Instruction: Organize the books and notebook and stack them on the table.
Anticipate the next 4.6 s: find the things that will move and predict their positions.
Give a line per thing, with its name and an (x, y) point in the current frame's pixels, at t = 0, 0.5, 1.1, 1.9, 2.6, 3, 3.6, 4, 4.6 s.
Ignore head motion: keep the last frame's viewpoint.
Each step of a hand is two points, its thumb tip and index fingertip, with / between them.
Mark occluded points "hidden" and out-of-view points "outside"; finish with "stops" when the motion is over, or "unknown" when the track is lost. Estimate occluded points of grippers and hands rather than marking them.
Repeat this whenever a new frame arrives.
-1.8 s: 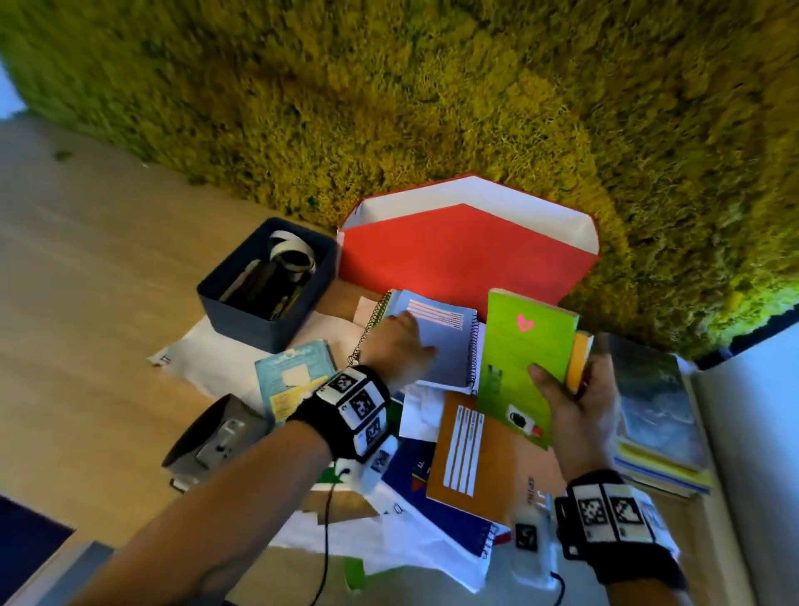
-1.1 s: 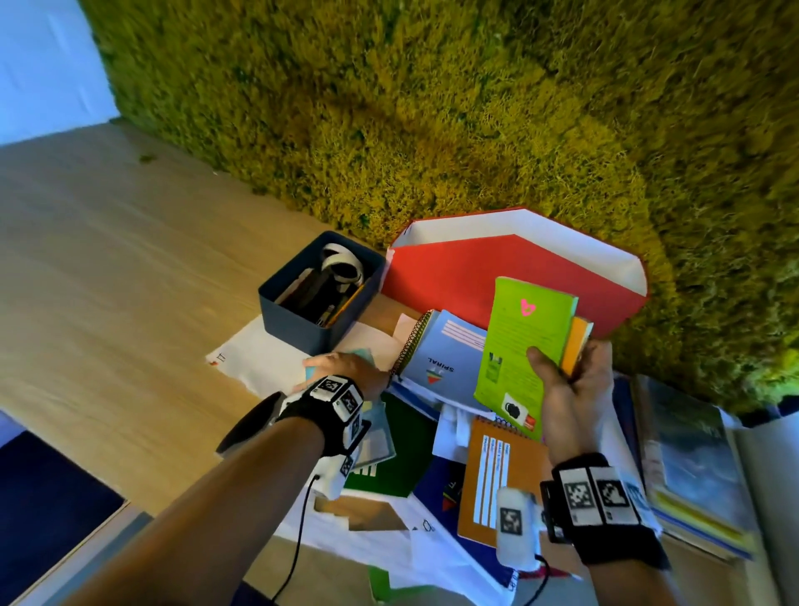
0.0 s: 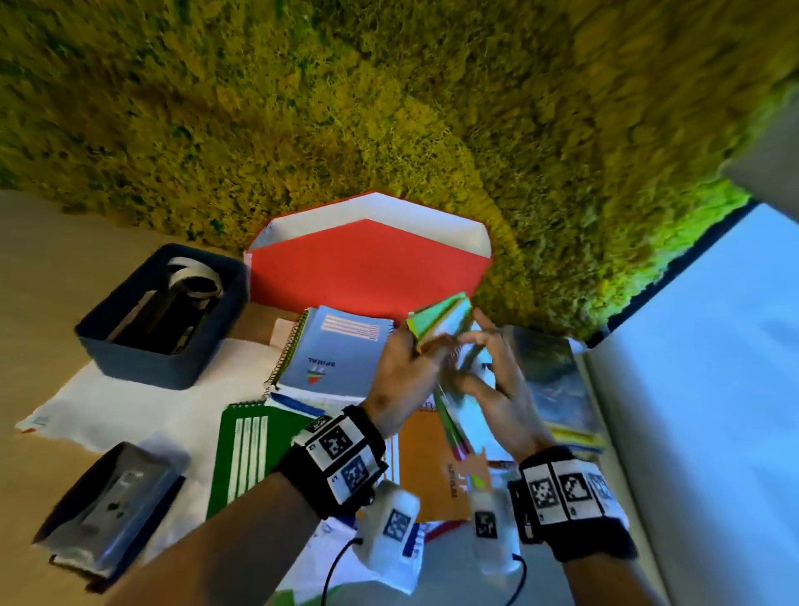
bunch of small green and orange books: (452, 369) (612, 369) (598, 367) (560, 386) (570, 385) stops
orange spiral notebook: (431, 465) (431, 465) (431, 465) (431, 465) (435, 472) (446, 394) (439, 411) (437, 398) (452, 411)
stack of spiral notebooks with light blue cover: (332, 355) (332, 355) (332, 355) (332, 355) (332, 355) (332, 355) (342, 357) (340, 340) (369, 273)
left hand: (457, 337)/(463, 312) (631, 365)/(592, 338) (582, 375)/(561, 366) (527, 403)/(515, 393) (430, 430)/(416, 412) (419, 355)/(401, 365) (325, 372)/(281, 362) (326, 338)/(308, 339) (326, 293)/(318, 271)
right hand: (457, 376)/(460, 338) (605, 379)/(635, 366) (597, 393)/(607, 378) (582, 396)/(579, 408) (474, 432)/(486, 436) (474, 419)/(469, 425) (480, 421)/(484, 420) (442, 435)/(453, 435) (468, 320)/(427, 325)

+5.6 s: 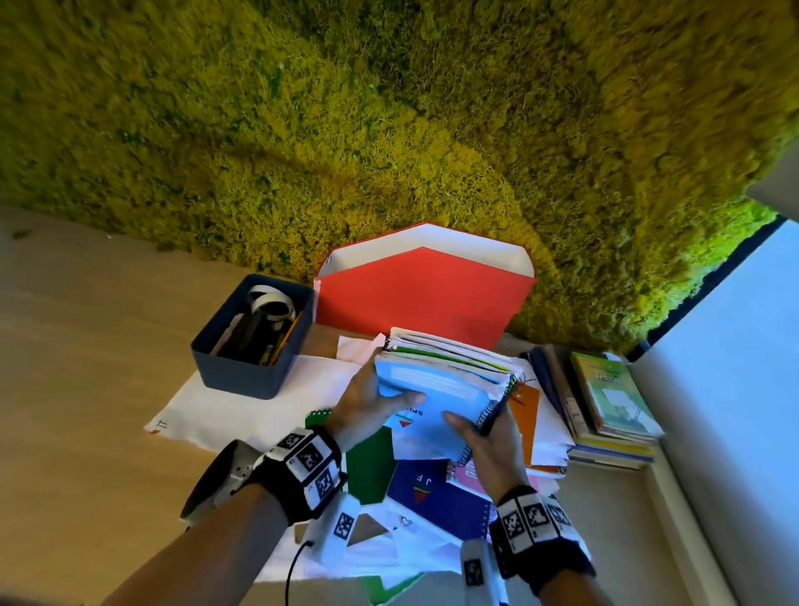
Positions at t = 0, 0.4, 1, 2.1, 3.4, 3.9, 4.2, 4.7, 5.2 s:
orange spiral notebook: (526, 419) (526, 419) (526, 419) (526, 419) (526, 419) (526, 419) (526, 419) (495, 399) (520, 356)
stack of spiral notebooks with light blue cover: (439, 397) (493, 410) (639, 497) (638, 536) (619, 531) (640, 515) stops
left hand: (427, 394)/(422, 364) (486, 391)/(483, 373) (654, 488)/(621, 465) (650, 562)/(632, 503) (634, 560)/(613, 555) (586, 482)/(572, 482) (519, 396)/(519, 407) (459, 390)/(446, 388) (502, 337)/(509, 332)
right hand: (446, 416)/(468, 387) (543, 412)/(567, 403) (685, 569)/(673, 539) (667, 584)/(682, 538) (671, 580)/(671, 567) (595, 500)/(594, 491) (553, 437)/(552, 424) (510, 417)/(523, 425) (556, 368)/(583, 321)

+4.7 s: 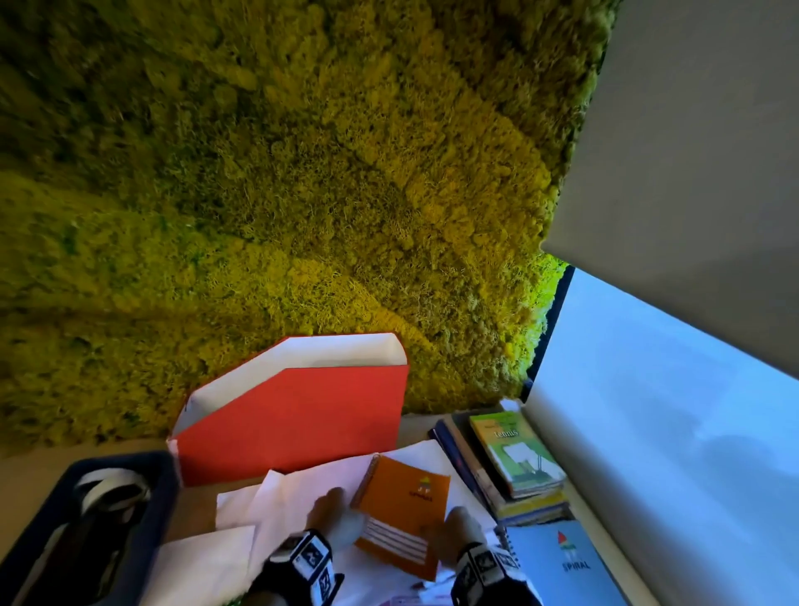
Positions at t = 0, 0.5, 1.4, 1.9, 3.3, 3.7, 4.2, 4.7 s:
orange spiral notebook: (402, 512) (405, 464) (609, 603) outside outside outside outside hidden
pink spiral notebook: outside outside outside outside (443, 580) (485, 577) (613, 595) outside
dark green spiral notebook: outside outside outside outside outside (254, 590) (443, 515) (548, 591)
left hand: (366, 513)/(351, 516) (387, 443)/(392, 436) (539, 602)/outside (539, 593)/outside outside (237, 544)/(227, 524) (404, 486)/(390, 505) (507, 561)/(495, 577)
right hand: (423, 527)/(439, 528) (448, 456)/(456, 401) outside/(640, 592) outside/(601, 595) (480, 519)/(485, 531) (543, 495)/(542, 506) (659, 577)/(641, 565) outside

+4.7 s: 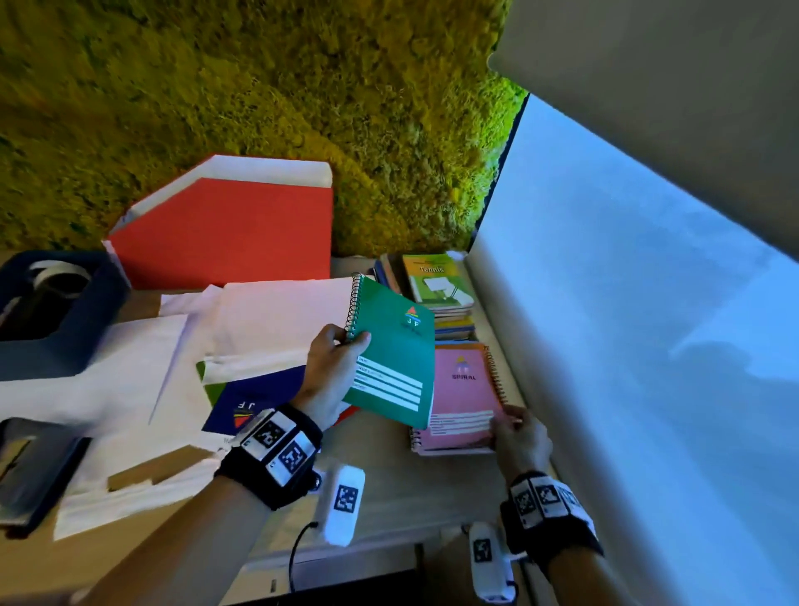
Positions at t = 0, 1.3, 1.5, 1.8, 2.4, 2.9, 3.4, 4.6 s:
pink spiral notebook: (459, 397) (437, 383) (437, 383) hidden hidden hidden hidden hidden
dark green spiral notebook: (392, 351) (484, 386) (479, 387) (473, 393) (473, 381) (463, 380) (417, 395) (417, 395)
navy blue spiral notebook: (256, 400) (256, 400) (256, 400) (256, 400) (256, 400) (256, 400) (277, 406) (289, 320)
left hand: (369, 334)/(357, 344) (454, 410)/(429, 413) (469, 424)/(442, 408) (439, 394)/(428, 399) (460, 391)/(421, 374) (412, 379)/(401, 377) (238, 397)/(210, 386) (300, 311)/(295, 317)
right hand: (492, 414)/(498, 407) (517, 419)/(522, 418) (522, 425)/(520, 420) (517, 422)/(517, 416) (476, 418)/(495, 409) (460, 393)/(485, 373) (312, 414)/(325, 410) (355, 330)/(376, 294)

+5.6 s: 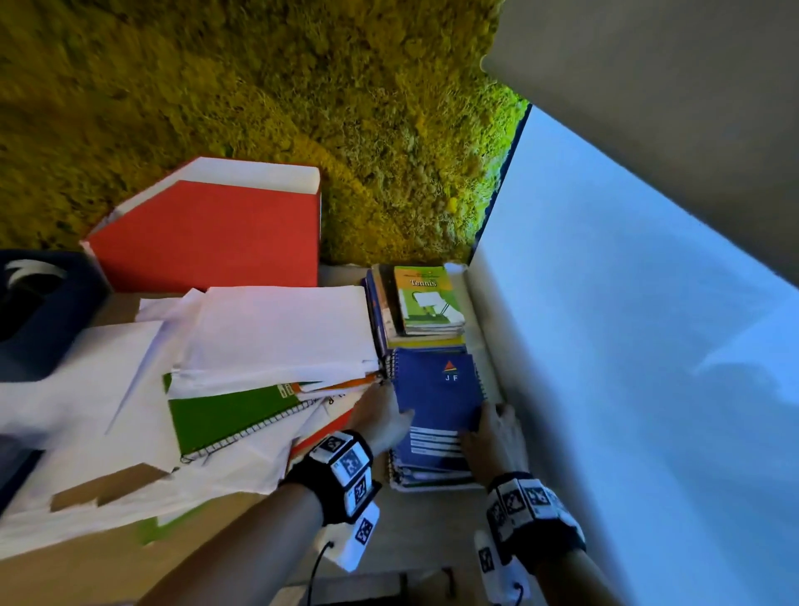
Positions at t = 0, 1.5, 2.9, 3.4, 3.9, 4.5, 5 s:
dark green spiral notebook: hidden (339, 352) (239, 352) (243, 375) (222, 365) (214, 355) (285, 281)
orange spiral notebook: hidden hidden (199, 258) (193, 434) (229, 372) (198, 280) (284, 325)
stack of white paper sheets: (280, 337) (295, 308) hidden (299, 331) stops
left hand: (414, 405)/(396, 391) (249, 318)/(259, 312) (170, 286)/(189, 292) (177, 362)/(173, 357) (160, 353)/(160, 351) (166, 322)/(170, 329) (248, 297)/(252, 313)
right hand: (465, 427)/(478, 411) (316, 355)/(324, 368) (229, 313)/(231, 284) (229, 375)/(289, 362) (286, 343)/(284, 354) (308, 271)/(300, 273) (333, 358)/(352, 339)

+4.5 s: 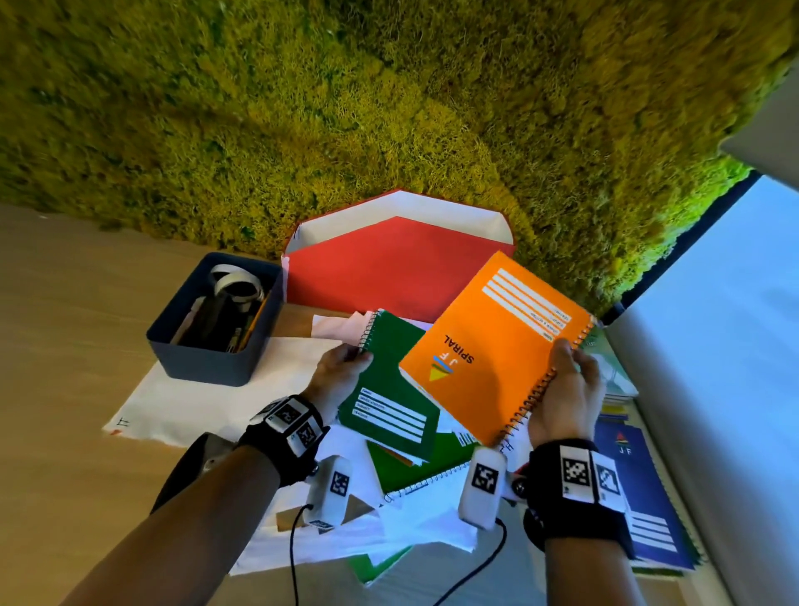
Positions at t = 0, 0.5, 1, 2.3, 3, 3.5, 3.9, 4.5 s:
dark green spiral notebook: (393, 387) (499, 334) (623, 378) (679, 466) (656, 499) stops
orange spiral notebook: (497, 347) (546, 396) (699, 452) (653, 547) hidden hidden hidden hidden
orange spiral notebook: hidden (371, 383) (371, 383) (371, 383) (371, 383) (371, 383) (391, 391) (419, 359)
lime green spiral notebook: (422, 462) (422, 462) (422, 462) (422, 462) (422, 462) (422, 462) (530, 500) (538, 416)
left hand: (374, 355)/(373, 361) (476, 350)/(466, 362) (603, 402)/(563, 398) (626, 430)/(615, 425) (675, 491)/(584, 471) (502, 404)/(497, 418) (378, 390)/(342, 378) (403, 339)/(390, 348)
right hand: (563, 342)/(561, 344) (567, 430)/(578, 411) (710, 485)/(708, 461) (674, 453)/(670, 442) (658, 494)/(653, 498) (579, 446)/(580, 434) (477, 445)/(488, 436) (492, 397)/(502, 403)

